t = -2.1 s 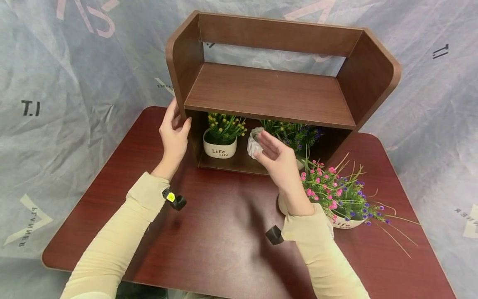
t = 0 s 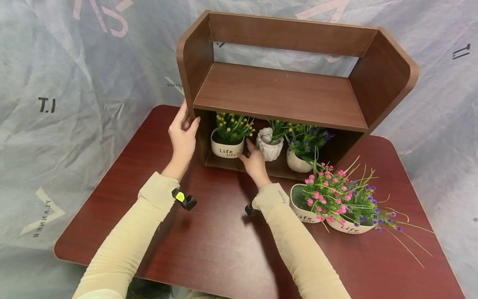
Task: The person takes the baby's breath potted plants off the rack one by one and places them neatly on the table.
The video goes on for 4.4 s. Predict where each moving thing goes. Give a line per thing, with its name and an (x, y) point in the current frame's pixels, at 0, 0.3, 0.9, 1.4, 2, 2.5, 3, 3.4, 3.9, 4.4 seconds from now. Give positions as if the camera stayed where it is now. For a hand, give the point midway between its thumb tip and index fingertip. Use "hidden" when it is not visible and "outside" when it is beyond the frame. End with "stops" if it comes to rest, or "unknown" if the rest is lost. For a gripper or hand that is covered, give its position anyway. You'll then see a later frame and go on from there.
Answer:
yellow flowers in oval "Life" pot: (229, 137) (229, 138) (227, 141) (227, 142) (230, 146) (233, 148) (237, 159) (245, 168) (251, 176) (255, 183)
right hand: (243, 145) (243, 143) (237, 148) (233, 146) (235, 153) (239, 155) (243, 168) (252, 180) (259, 185) (263, 193)

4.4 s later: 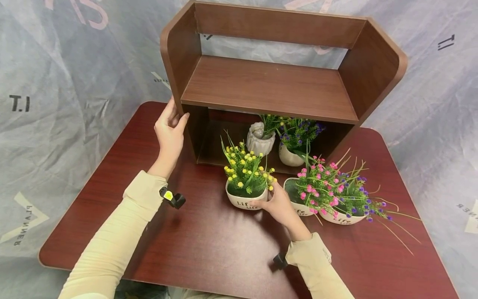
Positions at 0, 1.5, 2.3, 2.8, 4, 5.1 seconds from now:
yellow flowers in oval "Life" pot: (247, 179) (215, 177) (185, 173) stops
right hand: (256, 189) (222, 188) (192, 180) (193, 181) (192, 181) (235, 158)

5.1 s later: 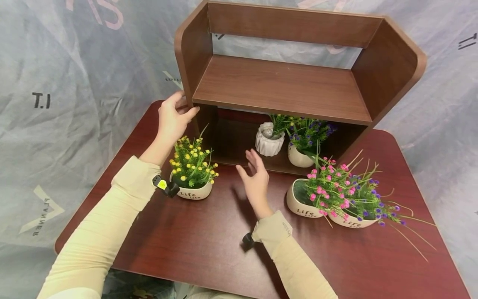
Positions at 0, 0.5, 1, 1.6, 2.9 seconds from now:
right hand: (244, 157) (267, 153) (275, 148) (277, 139) (272, 135)

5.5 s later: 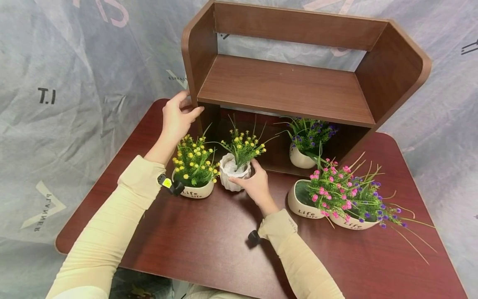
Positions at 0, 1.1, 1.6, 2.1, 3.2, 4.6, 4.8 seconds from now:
yellow flowers in white ribbed pot: (238, 161) (233, 170) stops
right hand: (238, 167) (231, 178) (232, 180) (235, 179) (271, 162) (410, 95) (402, 97)

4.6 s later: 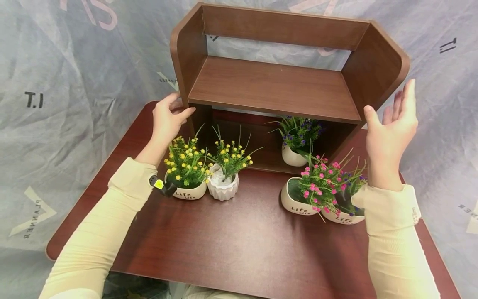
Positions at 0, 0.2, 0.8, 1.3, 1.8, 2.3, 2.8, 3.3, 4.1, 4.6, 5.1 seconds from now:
purple flowers in cream pot: (299, 141) (299, 141) (299, 141) (299, 141) (299, 141) (299, 141) (299, 141) (300, 141) (297, 142) (289, 142) (288, 142)
left hand: (192, 100) (192, 99) (187, 88) (224, 97) (279, 129) (291, 145) (292, 156) (296, 157) (291, 158) (285, 154) (284, 152)
right hand: (391, 92) (384, 94) (372, 99) (368, 102) stops

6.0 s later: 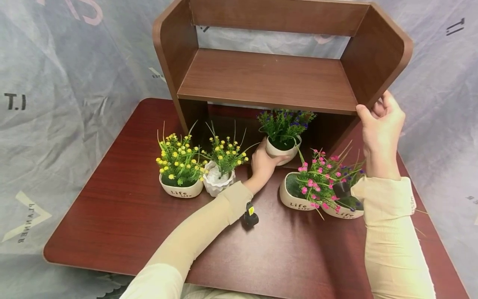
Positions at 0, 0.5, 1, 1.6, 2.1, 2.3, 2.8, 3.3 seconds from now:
purple flowers in cream pot: (283, 137) (280, 142) (278, 151) (273, 160) (274, 162) (273, 162) (267, 165) (266, 169)
left hand: (278, 145) (273, 151) (269, 159) (261, 167) (261, 170) (259, 174) (255, 174) (250, 178)

